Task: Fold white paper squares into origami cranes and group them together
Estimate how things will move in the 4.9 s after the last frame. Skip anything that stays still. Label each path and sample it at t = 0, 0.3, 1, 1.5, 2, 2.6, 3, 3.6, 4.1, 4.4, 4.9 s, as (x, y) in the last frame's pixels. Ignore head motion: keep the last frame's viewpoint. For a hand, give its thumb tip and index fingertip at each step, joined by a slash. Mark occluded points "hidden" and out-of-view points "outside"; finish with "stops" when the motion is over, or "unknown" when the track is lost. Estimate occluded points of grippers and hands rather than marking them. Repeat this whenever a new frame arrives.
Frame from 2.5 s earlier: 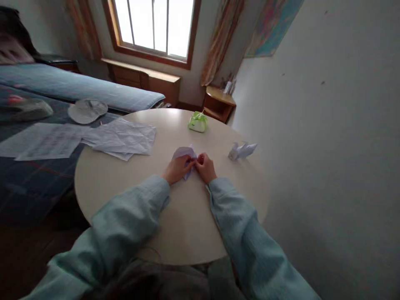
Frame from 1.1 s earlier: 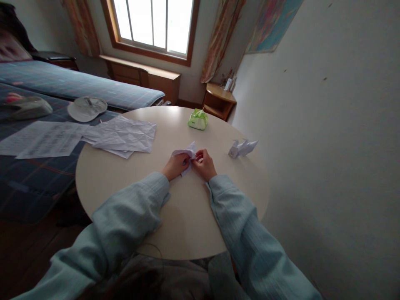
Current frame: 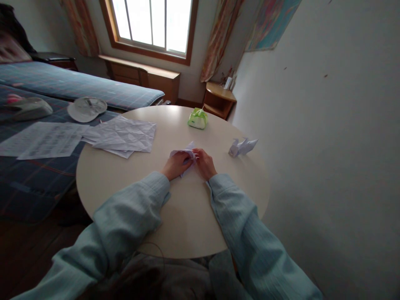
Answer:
right hand: (199, 151)/(191, 152) (199, 151)/(191, 153) (199, 150)/(193, 152) (198, 150)/(193, 152) (198, 150)/(193, 152) (197, 150)/(193, 152) (198, 150)/(193, 153) (197, 150)/(193, 152) (196, 150)/(193, 152) (193, 153)/(194, 151) (191, 154)/(193, 152)

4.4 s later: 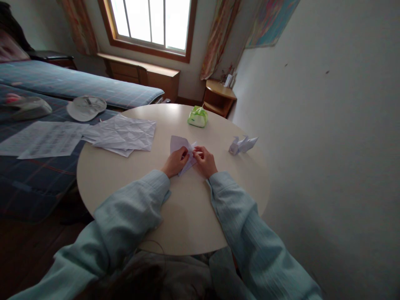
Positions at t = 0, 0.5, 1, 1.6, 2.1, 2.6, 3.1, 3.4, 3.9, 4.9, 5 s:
right hand: (193, 152)/(194, 150) (191, 153)/(193, 150) (191, 153)/(193, 150) (193, 151)/(193, 150) (194, 150)/(193, 150) (188, 155)/(190, 150) (183, 168)/(187, 148) stops

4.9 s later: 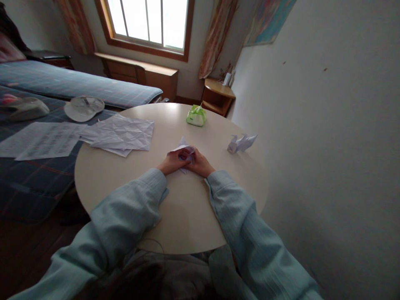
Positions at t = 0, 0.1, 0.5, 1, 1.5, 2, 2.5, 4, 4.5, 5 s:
left hand: (189, 162)/(190, 154) (188, 162)/(190, 153) (186, 160)/(189, 154) (187, 153)/(184, 156) (188, 154)/(186, 154) (185, 160)/(186, 157) (189, 157)/(187, 156) (187, 159)/(188, 157) (187, 153)/(183, 154) (190, 155)/(188, 156)
right hand: (182, 166)/(187, 146) (182, 167)/(188, 145) (182, 167)/(189, 144) (182, 169)/(189, 144) (182, 169)/(188, 145) (183, 165)/(186, 147) (186, 160)/(187, 146) (190, 158)/(188, 149) stops

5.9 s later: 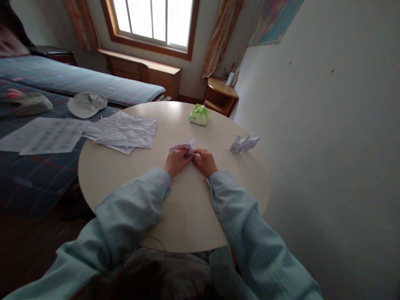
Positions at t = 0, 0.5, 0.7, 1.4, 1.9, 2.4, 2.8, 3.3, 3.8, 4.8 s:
partly folded white origami paper: (186, 150) (186, 150) (187, 149) (189, 150) (189, 152) (189, 152) (190, 152) (190, 150) (191, 155) (190, 158)
left hand: (192, 156)/(189, 157) (191, 156)/(189, 157) (191, 156)/(190, 157) (190, 151)/(187, 154) (191, 157)/(190, 163) (191, 156)/(189, 163) (191, 156)/(189, 163) (190, 154)/(187, 161) (185, 151)/(182, 149) (184, 152)/(182, 152)
right hand: (194, 156)/(189, 153) (193, 156)/(188, 155) (193, 156)/(189, 155) (195, 153)/(192, 156) (197, 152)/(194, 154) (197, 152)/(193, 153) (197, 152)/(193, 154) (197, 151)/(194, 154) (202, 150)/(199, 151) (194, 153)/(195, 155)

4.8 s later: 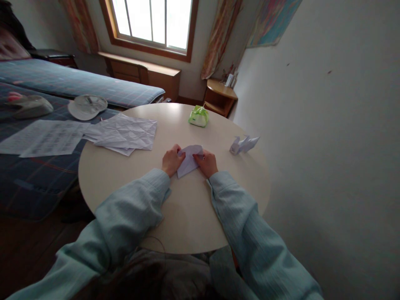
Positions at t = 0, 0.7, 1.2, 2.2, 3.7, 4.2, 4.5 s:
partly folded white origami paper: (189, 159) (193, 155) (193, 155) (189, 150) (193, 151) (195, 151) (197, 150)
left hand: (184, 153)/(182, 153) (186, 155)/(182, 156) (187, 158)/(185, 159) (183, 153)/(182, 157) (185, 153)/(186, 162) (188, 153)/(187, 161) (186, 155)/(186, 155)
right hand: (194, 154)/(194, 156) (198, 152)/(198, 153) (192, 157)/(197, 157) (191, 158)/(190, 157) stops

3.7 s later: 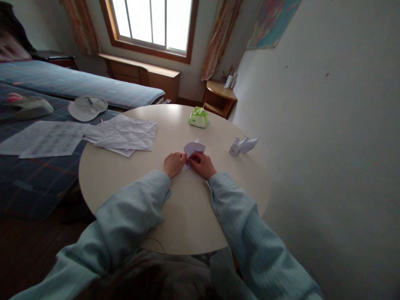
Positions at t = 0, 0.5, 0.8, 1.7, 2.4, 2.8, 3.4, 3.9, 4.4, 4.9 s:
left hand: (185, 154)/(186, 163) (188, 154)/(187, 162) (186, 156)/(186, 156) (189, 159)/(192, 150) (190, 158)/(191, 148) (190, 157)/(191, 149) (190, 160)/(194, 151) (188, 159)/(192, 151) (187, 158)/(193, 151) (188, 160)/(192, 148)

